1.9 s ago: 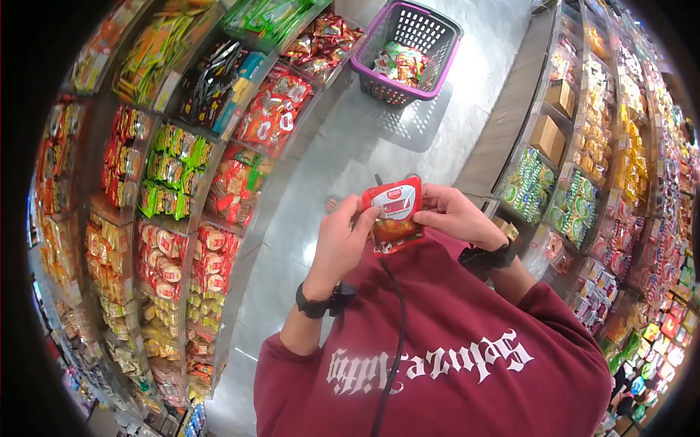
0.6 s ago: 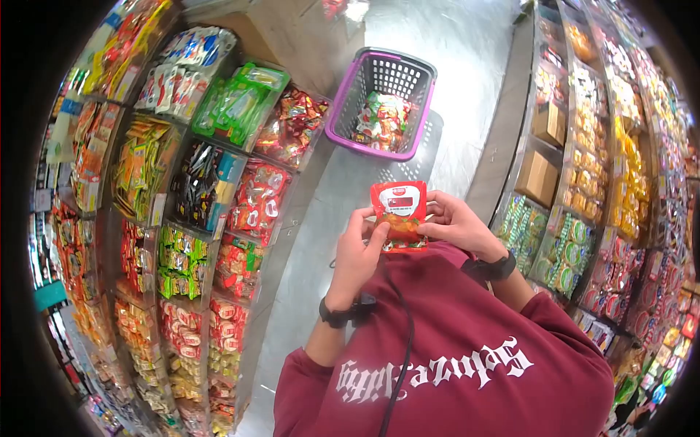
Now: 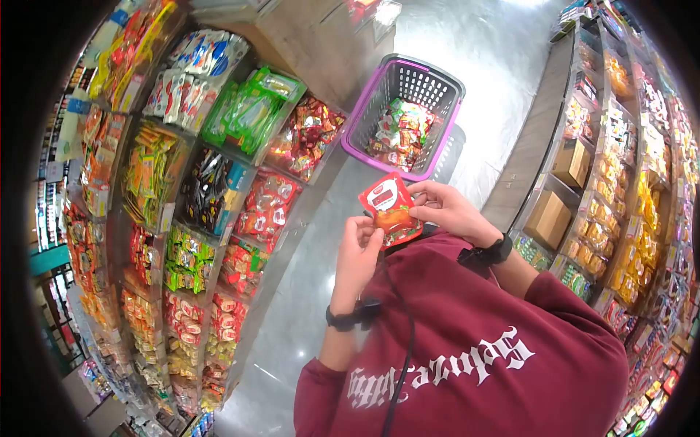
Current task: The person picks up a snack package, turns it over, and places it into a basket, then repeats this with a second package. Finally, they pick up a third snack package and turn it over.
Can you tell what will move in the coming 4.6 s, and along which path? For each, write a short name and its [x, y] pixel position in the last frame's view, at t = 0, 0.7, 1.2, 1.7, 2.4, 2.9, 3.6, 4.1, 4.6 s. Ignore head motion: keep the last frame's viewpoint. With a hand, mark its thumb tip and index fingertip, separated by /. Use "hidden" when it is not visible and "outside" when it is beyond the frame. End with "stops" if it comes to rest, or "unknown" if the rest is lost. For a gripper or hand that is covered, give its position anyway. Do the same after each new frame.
dark red snack pouch with yellow stripe: hidden hidden hidden hidden hidden hidden hidden [277, 156] [249, 211]
left hand: [380, 229]/[372, 221] [447, 161]/[440, 152] [387, 237]/[383, 225] [326, 350]/[322, 345] [312, 339]/[309, 331] [269, 217]/[269, 213] [283, 157]/[284, 158] [285, 169]/[273, 158] [247, 219]/[246, 215]
right hand: [414, 210]/[404, 193] [489, 143]/[478, 139] [425, 154]/[419, 154] [339, 264]/[338, 262] [317, 250]/[315, 246] [323, 133]/[323, 134] [313, 118]/[313, 120] [280, 135]/[283, 147] [254, 202]/[250, 199]

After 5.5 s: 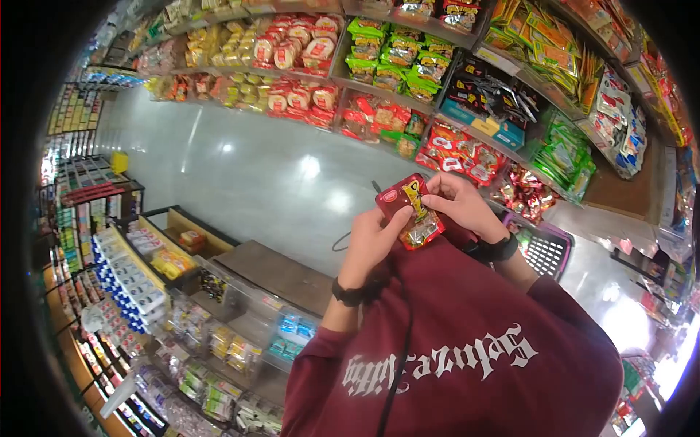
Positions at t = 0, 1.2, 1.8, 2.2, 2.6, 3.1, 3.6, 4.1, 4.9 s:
dark red snack pouch with yellow stripe: [410, 211] [415, 203] [378, 289] [402, 326] [463, 358] [487, 382] [489, 364] [477, 310] [550, 312]
left hand: [404, 211]/[400, 214] [414, 200]/[411, 197] [376, 287]/[382, 278] [408, 321]/[405, 314] [465, 356]/[461, 352] [480, 391]/[488, 378] [478, 373]/[490, 359] [465, 315]/[472, 305] [546, 319]/[541, 308]
right hand: [424, 199]/[426, 195] [439, 197]/[437, 196] [395, 287]/[395, 283] [417, 326]/[417, 321] [456, 369]/[464, 359] [485, 388]/[489, 384] [489, 373]/[493, 370] [478, 330]/[483, 323] [550, 327]/[549, 316]

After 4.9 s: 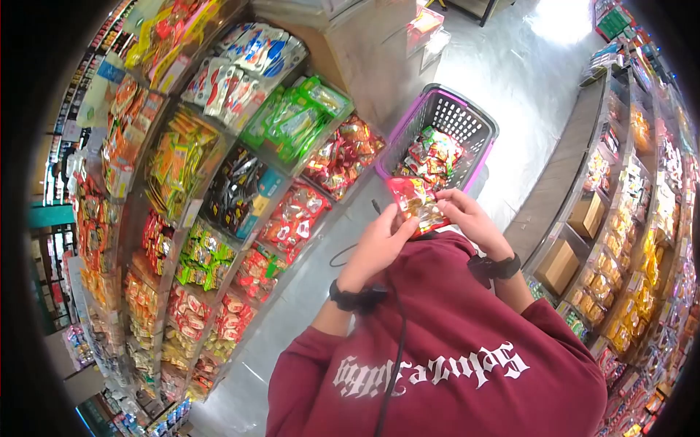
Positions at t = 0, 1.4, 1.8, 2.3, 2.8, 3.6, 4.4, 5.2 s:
clear packet of dark brown snack: hidden hidden hidden hidden hidden hidden [279, 188] [255, 269]
left hand: [414, 220]/[406, 219] [305, 297]/[306, 284] [309, 291]/[310, 279] [280, 236]/[278, 230] [227, 224]/[222, 219] [215, 227]/[207, 215] [265, 215]/[265, 202] [253, 281]/[252, 274]
right hand: [441, 206]/[435, 197] [305, 276]/[302, 268] [306, 271]/[306, 264] [267, 199]/[266, 199] [221, 216]/[223, 216] [237, 235]/[240, 231] [290, 183]/[277, 172] [261, 264]/[255, 249]

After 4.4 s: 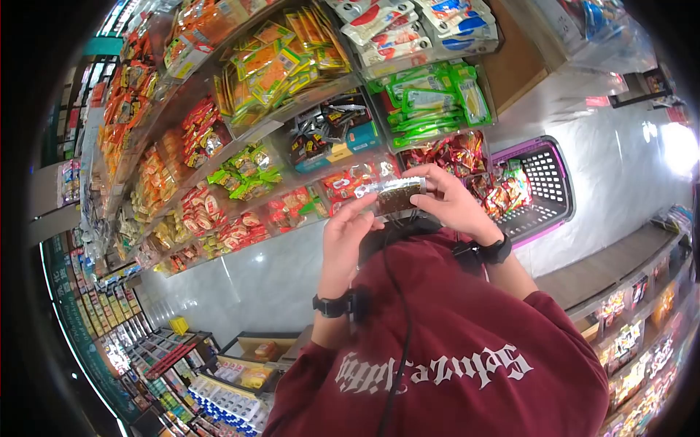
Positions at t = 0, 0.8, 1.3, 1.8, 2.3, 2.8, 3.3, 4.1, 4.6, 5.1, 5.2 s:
clear packet of dark brown snack: [399, 196] [319, 250] [282, 272] [304, 255] [397, 239] [383, 290] [373, 345] [492, 373] [520, 377] [491, 361] [469, 356]
left hand: [368, 215]/[373, 197] [311, 262]/[311, 250] [275, 272]/[275, 262] [303, 279]/[286, 239] [396, 264]/[377, 230] [374, 305]/[369, 279] [363, 352]/[366, 336] [485, 376]/[489, 365] [514, 381]/[521, 369] [477, 370]/[484, 354] [455, 363]/[460, 347]
right hand: [415, 200]/[406, 176] [331, 252]/[331, 233] [290, 281]/[296, 275] [313, 267]/[318, 263] [409, 250]/[411, 249] [388, 308]/[378, 275] [370, 353]/[370, 338] [495, 378]/[493, 363] [524, 378]/[522, 367] [496, 364]/[500, 353] [476, 362]/[480, 352]

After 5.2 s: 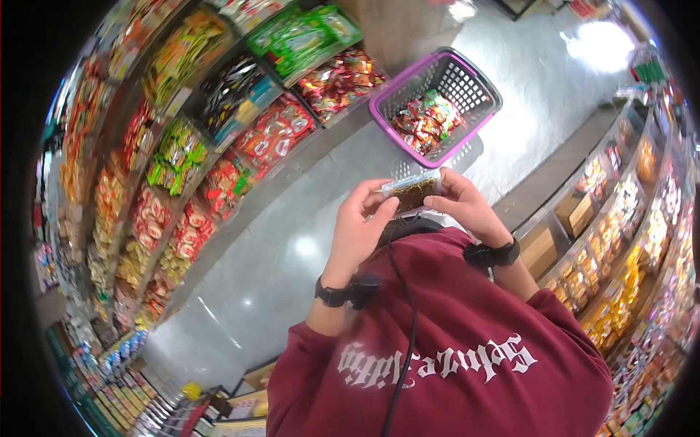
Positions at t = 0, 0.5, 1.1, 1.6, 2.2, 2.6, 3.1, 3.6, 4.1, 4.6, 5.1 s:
clear packet of dark brown snack: [411, 192] [313, 189] [403, 84] hidden hidden hidden hidden hidden hidden hidden hidden
left hand: [394, 203]/[391, 183] [299, 212]/[297, 194] [392, 98]/[379, 77] [439, 84]/[419, 58] [287, 174]/[281, 166] [257, 268]/[254, 264] [232, 245]/[229, 242] [214, 218]/[213, 214] [228, 211]/[232, 213] [225, 204]/[229, 208] [216, 181]/[222, 169]
right hand: [427, 199]/[425, 186] [329, 190]/[325, 184] [417, 87]/[408, 83] [474, 69]/[471, 65] [346, 112]/[342, 110] [269, 188]/[269, 185] [212, 185]/[213, 184] [201, 160]/[204, 159] [204, 193]/[211, 188] [209, 192]/[217, 187] [250, 144]/[253, 141]

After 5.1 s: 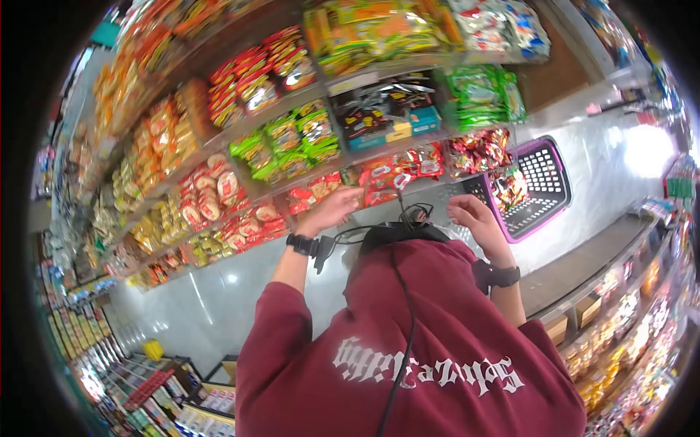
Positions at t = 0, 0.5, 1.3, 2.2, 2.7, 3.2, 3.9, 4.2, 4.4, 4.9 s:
red-edged clear packet of brown snack sticks: [374, 196] [477, 201] [384, 269] [426, 354] [526, 377] [541, 368] [425, 346] [441, 360] [467, 366] [509, 366]
left hand: [355, 205]/[362, 192] [460, 214]/[462, 201] [363, 268]/[363, 255] [419, 377]/[425, 362] [522, 386]/[521, 380] [539, 372]/[538, 372] [417, 335]/[427, 333] [439, 355]/[451, 345] [469, 370]/[476, 356] [509, 374]/[511, 360]
right hand: [455, 210]/[450, 203] [480, 209]/[474, 197] [399, 281]/[394, 259] [441, 337]/[434, 340] [544, 363]/[535, 361] [535, 381]/[539, 369] [434, 356]/[430, 343] [442, 370]/[434, 359] [467, 374]/[458, 363] [503, 384]/[501, 371]

